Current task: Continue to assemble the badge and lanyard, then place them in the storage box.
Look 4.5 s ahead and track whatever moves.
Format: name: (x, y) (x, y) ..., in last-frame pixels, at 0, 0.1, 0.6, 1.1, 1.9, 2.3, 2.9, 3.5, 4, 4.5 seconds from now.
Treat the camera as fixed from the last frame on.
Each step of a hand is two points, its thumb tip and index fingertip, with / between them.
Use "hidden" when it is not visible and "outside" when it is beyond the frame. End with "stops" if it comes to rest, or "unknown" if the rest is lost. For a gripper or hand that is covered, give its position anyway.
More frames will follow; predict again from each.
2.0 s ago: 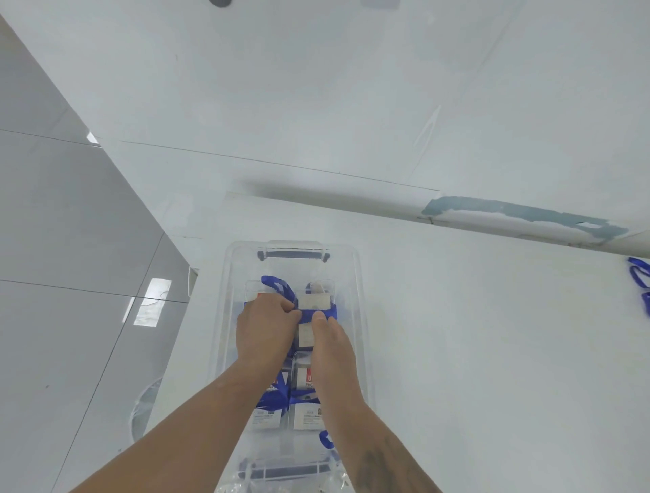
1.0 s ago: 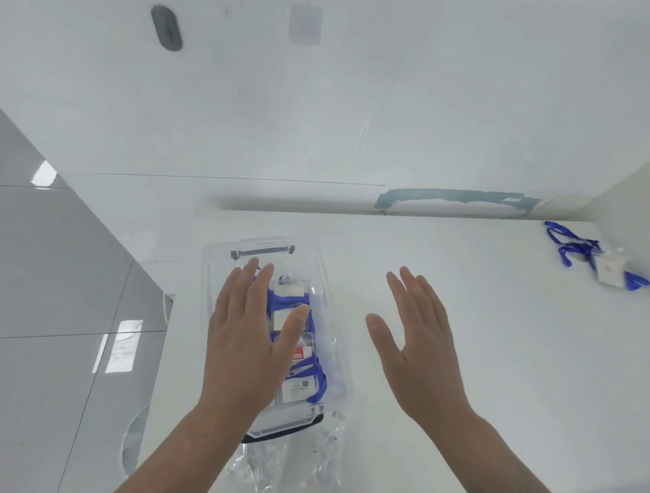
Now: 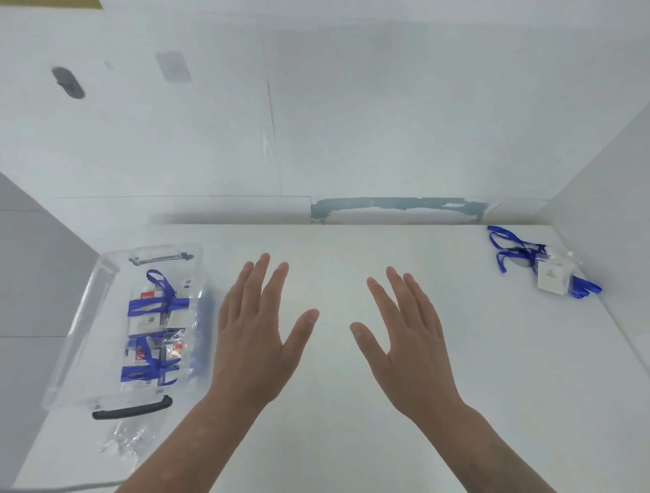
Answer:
white badge with blue lanyard: (554, 276) (554, 276) (554, 276) (554, 276) (554, 276) (554, 276) (554, 276) (552, 276) (555, 261) (543, 223)
left hand: (310, 310)/(283, 264) (308, 311)/(281, 264) (371, 313)/(347, 260) (526, 341)/(504, 276) (576, 345)/(541, 284) (544, 321)/(514, 269) (578, 282)/(540, 251) (547, 276)/(527, 269) (542, 262)/(543, 259) (541, 222)/(540, 220)
right hand: (360, 323)/(373, 278) (356, 324)/(369, 279) (417, 325)/(434, 282) (581, 383)/(607, 345) (626, 366)/(631, 328) (604, 333)/(612, 301) (627, 294)/(617, 277) (564, 270)/(566, 258) (573, 261)/(564, 242) (577, 234)/(577, 229)

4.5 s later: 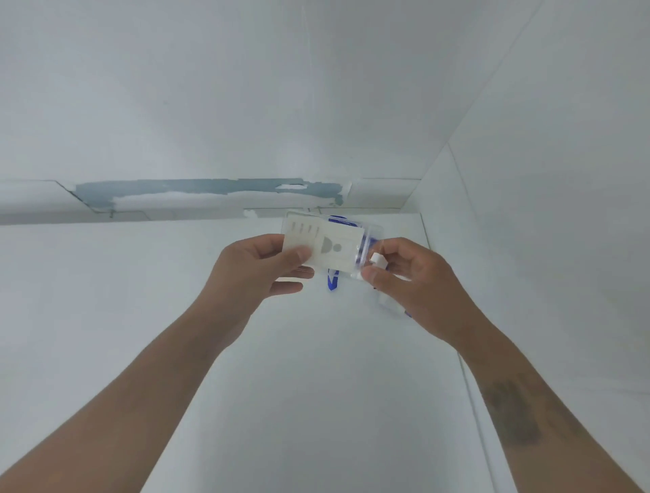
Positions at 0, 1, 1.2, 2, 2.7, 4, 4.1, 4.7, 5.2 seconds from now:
white badge with blue lanyard: (328, 245) (274, 232) (259, 265) (226, 283) (225, 380) (89, 377) (26, 375) outside outside
left hand: (304, 252)/(312, 245) (237, 252)/(247, 252) (221, 266)/(234, 262) (179, 310)/(188, 309) (156, 391)/(171, 393) (43, 429)/(63, 423) (2, 423)/(34, 402) outside outside
right hand: (364, 269)/(366, 260) (250, 324)/(246, 342) (219, 333)/(252, 361) (241, 342)/(209, 380) (223, 312)/(217, 311) (152, 308)/(75, 318) (41, 331)/outside outside outside

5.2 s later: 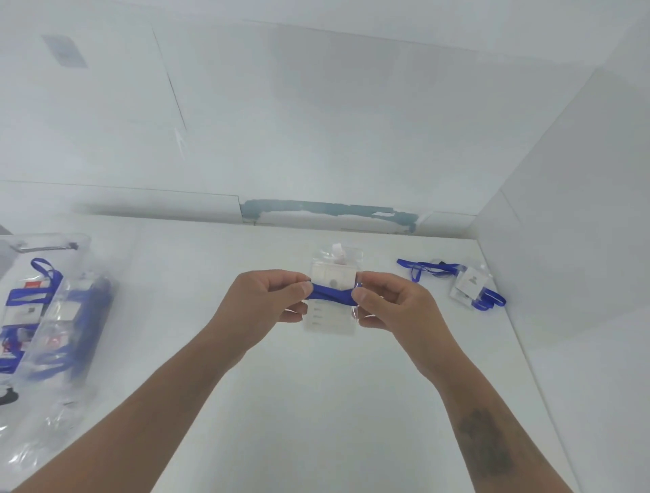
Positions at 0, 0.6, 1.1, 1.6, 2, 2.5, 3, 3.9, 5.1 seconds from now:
white badge with blue lanyard: (331, 295) (211, 326) (44, 329) (23, 318) (40, 296) (84, 287) (72, 295) (79, 295) (79, 295)
left hand: (303, 286)/(309, 286) (165, 325)/(172, 323) outside outside (15, 287)/(26, 285) (53, 286)/(54, 296) (46, 289)/(46, 282) outside (376, 278)/(365, 249)
right hand: (357, 293)/(353, 279) (220, 330)/(220, 316) (22, 331)/(25, 316) (5, 308)/(19, 296) outside (26, 264)/(61, 279) (36, 261)/(71, 276) (19, 273)/(70, 242) (415, 290)/(426, 266)

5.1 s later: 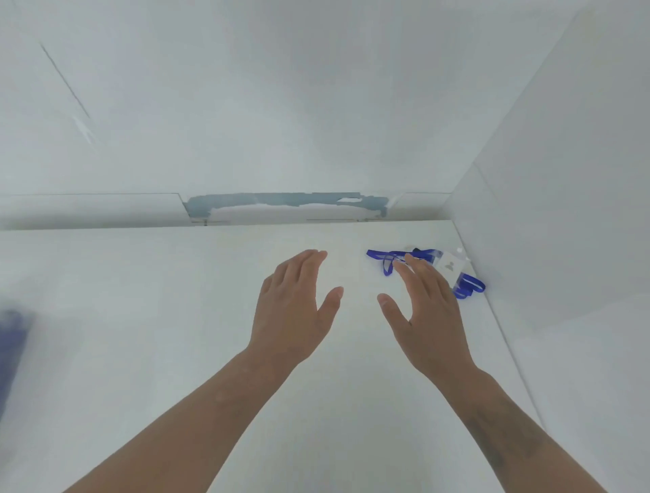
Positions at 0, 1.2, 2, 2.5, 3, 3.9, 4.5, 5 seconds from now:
white badge with blue lanyard: (450, 268) (452, 264) (448, 279) (470, 233) (432, 203) (231, 310) (157, 198) (170, 323)
left hand: (336, 286)/(322, 250) (437, 265)/(430, 258) (439, 274)/(426, 263) (453, 235)/(452, 233) (405, 195)/(408, 196) (196, 279)/(215, 283) (119, 190)/(123, 190) (128, 287)/(146, 290)
right hand: (384, 295)/(397, 263) (451, 269)/(469, 251) (458, 280)/(467, 280) (475, 248)/(488, 256) (482, 207)/(460, 200) (241, 279)/(256, 288) (181, 291)/(142, 333) (201, 218)/(196, 223)

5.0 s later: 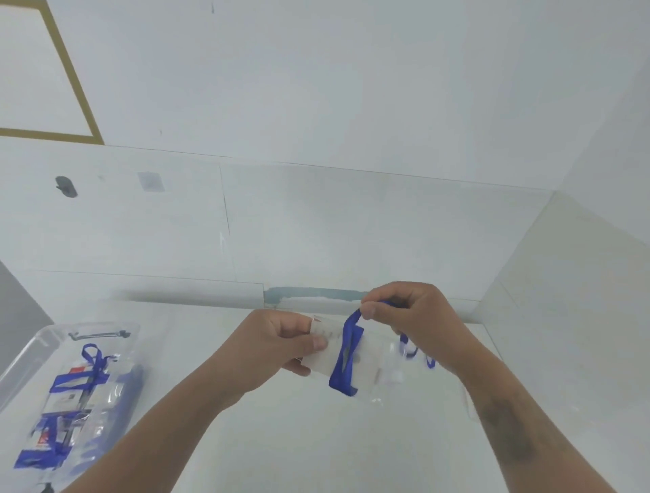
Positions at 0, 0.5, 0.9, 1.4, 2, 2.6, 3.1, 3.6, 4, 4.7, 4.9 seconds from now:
white badge with blue lanyard: (347, 358) (302, 353) (309, 408) (308, 377) (340, 401) (133, 413) (62, 393) (46, 401) (43, 408) (45, 422) (50, 435)
left hand: (323, 339)/(336, 340) (280, 341)/(283, 354) (279, 389)/(292, 387) (284, 383)/(289, 380) (320, 382)/(327, 381) (103, 391)/(110, 388) (30, 379)/(28, 379) (25, 379)/(17, 388) (14, 392)/(25, 380) (34, 393)/(32, 384) (34, 404)/(36, 399)
right hand: (360, 308)/(362, 310) (319, 378)/(312, 378) (305, 368)/(314, 363) (331, 344)/(307, 353) (334, 377)/(336, 359) (117, 386)/(123, 371) (57, 379)/(69, 373) (51, 385)/(45, 375) (51, 390)/(50, 383) (60, 404)/(57, 402) (64, 419)/(60, 422)

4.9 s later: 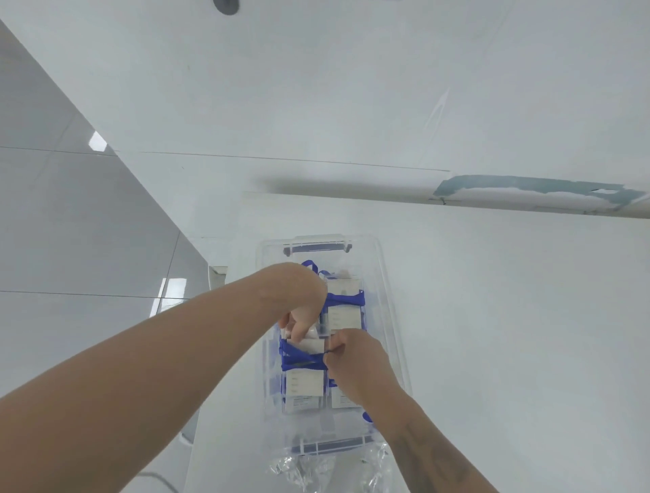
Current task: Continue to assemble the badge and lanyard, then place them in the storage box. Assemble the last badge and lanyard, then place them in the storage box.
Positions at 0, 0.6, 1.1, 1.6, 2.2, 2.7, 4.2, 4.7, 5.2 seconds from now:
white badge with blue lanyard: (304, 362) (302, 381) (302, 383) (302, 383) (302, 383) (302, 383) hidden hidden hidden
left hand: (295, 339)/(291, 333) (296, 347)/(301, 335) (295, 338)/(297, 331) (335, 248)/(322, 212) (460, 280)/(433, 220) outside outside outside outside
right hand: (336, 354)/(325, 355) (326, 369)/(328, 358) (340, 354)/(334, 352) (400, 271)/(418, 230) (524, 290)/(557, 236) outside outside outside outside

